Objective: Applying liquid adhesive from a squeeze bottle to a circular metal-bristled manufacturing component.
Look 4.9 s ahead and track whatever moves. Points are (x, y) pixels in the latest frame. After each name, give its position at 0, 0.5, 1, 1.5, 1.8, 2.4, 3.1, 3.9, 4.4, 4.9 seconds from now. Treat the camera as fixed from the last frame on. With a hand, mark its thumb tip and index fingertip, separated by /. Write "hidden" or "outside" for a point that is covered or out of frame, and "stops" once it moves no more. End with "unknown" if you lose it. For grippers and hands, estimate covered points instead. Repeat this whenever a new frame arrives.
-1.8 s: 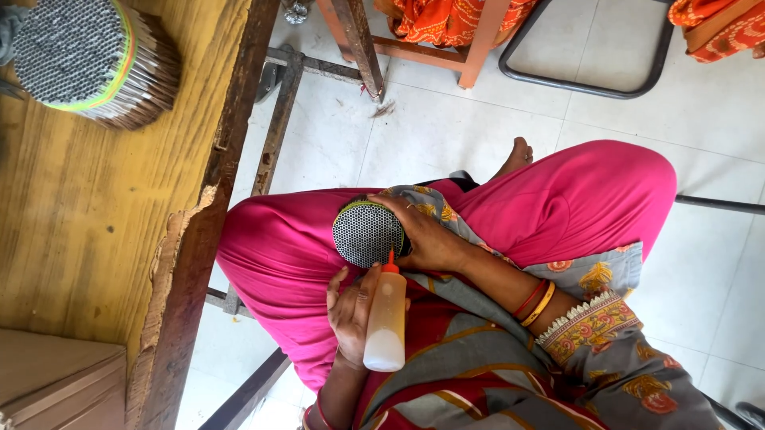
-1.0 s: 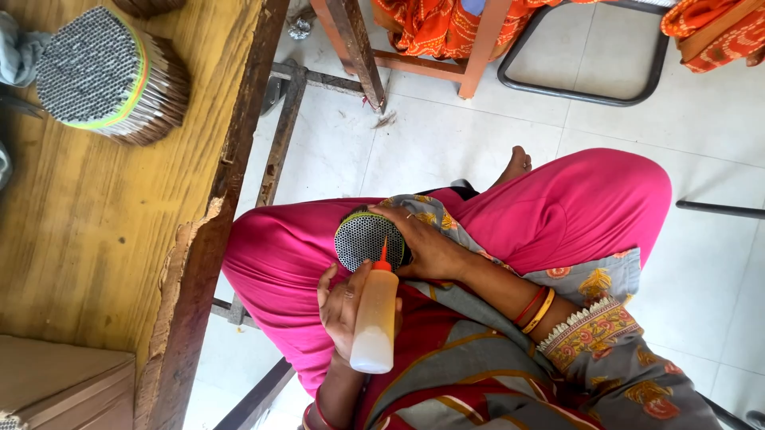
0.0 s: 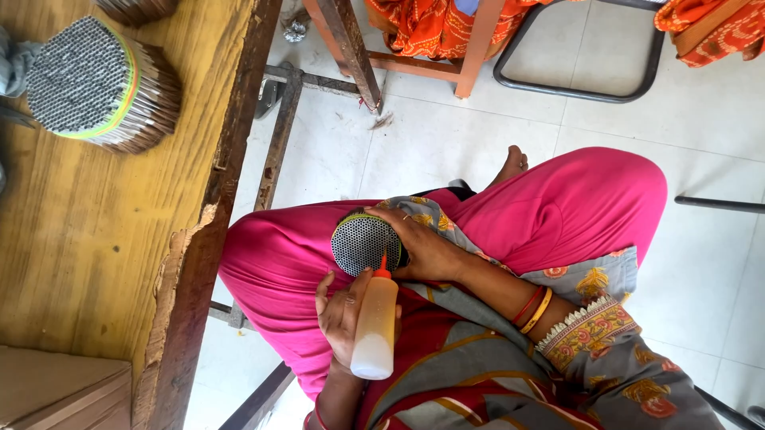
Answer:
squeeze bottle with red nozzle: (375, 326) (376, 326) (368, 331) (375, 328) (377, 325) (351, 330) (371, 308) (372, 313) stops
left hand: (399, 297)/(371, 278) (400, 299)/(368, 273) (395, 304)/(366, 281) (398, 303)/(369, 279) (399, 301)/(368, 276) (377, 305)/(364, 291) (392, 282)/(364, 265) (395, 285)/(368, 268) (398, 286)/(364, 262) (396, 287)/(367, 268)

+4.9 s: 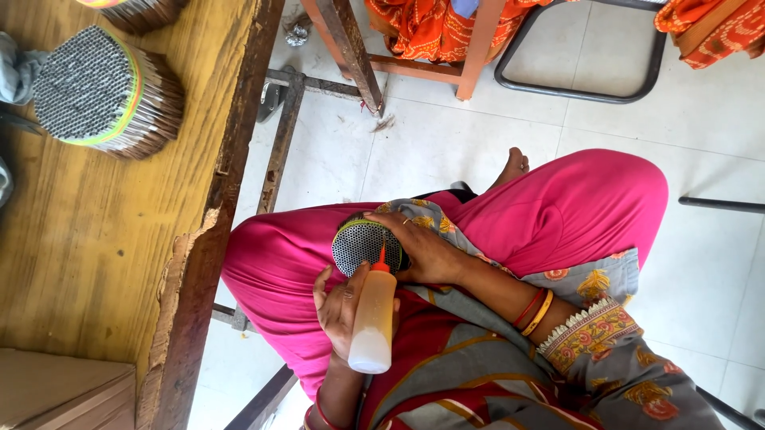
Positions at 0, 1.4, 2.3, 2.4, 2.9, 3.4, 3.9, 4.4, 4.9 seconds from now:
left hand: (397, 291)/(368, 272) (398, 293)/(368, 274) (396, 297)/(365, 275) (396, 299)/(365, 276) (398, 301)/(367, 278) (399, 304)/(368, 279) stops

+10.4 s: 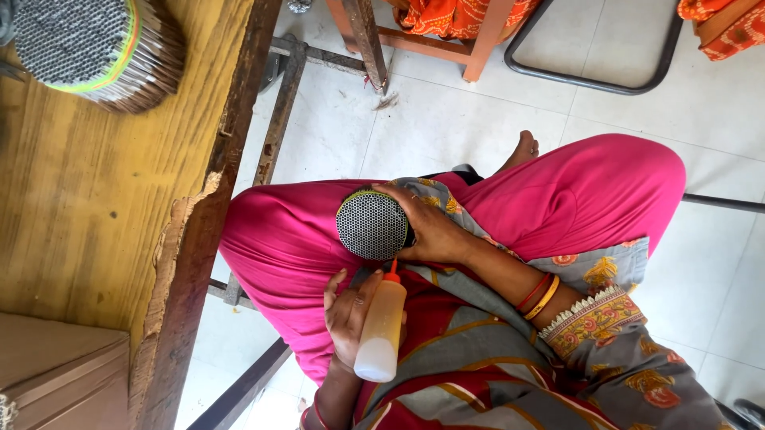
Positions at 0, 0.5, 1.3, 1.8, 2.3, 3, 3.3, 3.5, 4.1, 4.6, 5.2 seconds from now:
squeeze bottle with red nozzle: (381, 328) (375, 327) (377, 289) (377, 292) (377, 292) (377, 294) (375, 297) (376, 294) (375, 296) (375, 298) (376, 302)
left hand: (407, 306)/(379, 277) (403, 302)/(383, 279) (401, 264)/(369, 243) (401, 267)/(368, 246) (401, 266)/(368, 245) (401, 271)/(369, 246) (400, 271)/(367, 247) (401, 271)/(367, 246) (400, 271)/(368, 250) (400, 275)/(369, 253) (400, 280)/(368, 252)

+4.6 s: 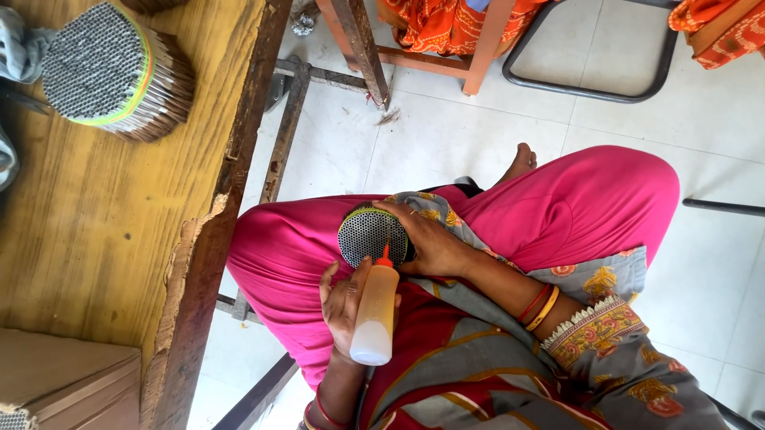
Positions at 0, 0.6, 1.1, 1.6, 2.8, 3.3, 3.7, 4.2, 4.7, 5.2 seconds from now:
squeeze bottle with red nozzle: (375, 313) (376, 317) (375, 320) (377, 320) (376, 323) (376, 326) (377, 330) stops
left hand: (400, 289)/(369, 268) (400, 294)/(368, 267) (400, 295)/(369, 267) (400, 297)/(369, 270) (400, 300)/(370, 276) (398, 302)/(368, 278) (401, 307)/(370, 278) (402, 310)/(373, 283) stops

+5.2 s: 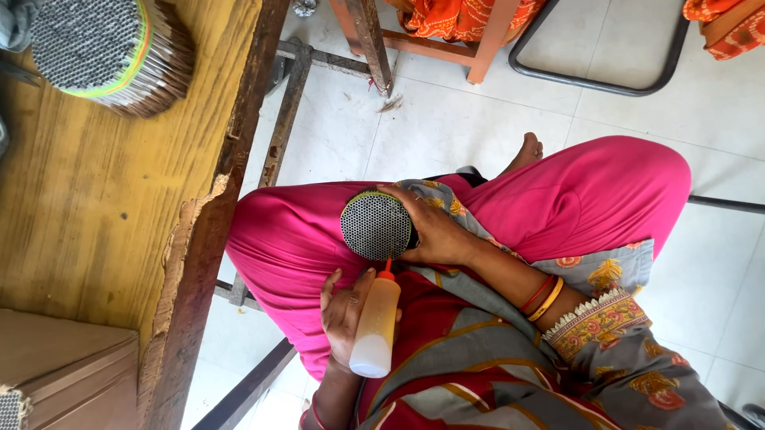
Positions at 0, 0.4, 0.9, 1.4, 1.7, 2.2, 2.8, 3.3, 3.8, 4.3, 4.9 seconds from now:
squeeze bottle with red nozzle: (377, 325) (374, 326) (375, 325) (375, 326) (376, 327) (379, 321) (366, 327) (341, 322) (371, 329) (362, 331) (363, 285)
left hand: (402, 305)/(370, 273) (401, 306)/(369, 274) (400, 305)/(369, 276) (399, 306)/(372, 280) (399, 308)/(370, 279) (404, 302)/(375, 273) (392, 306)/(378, 292) (369, 303)/(351, 279) (395, 306)/(371, 284) (391, 312)/(371, 289) (386, 260)/(373, 245)

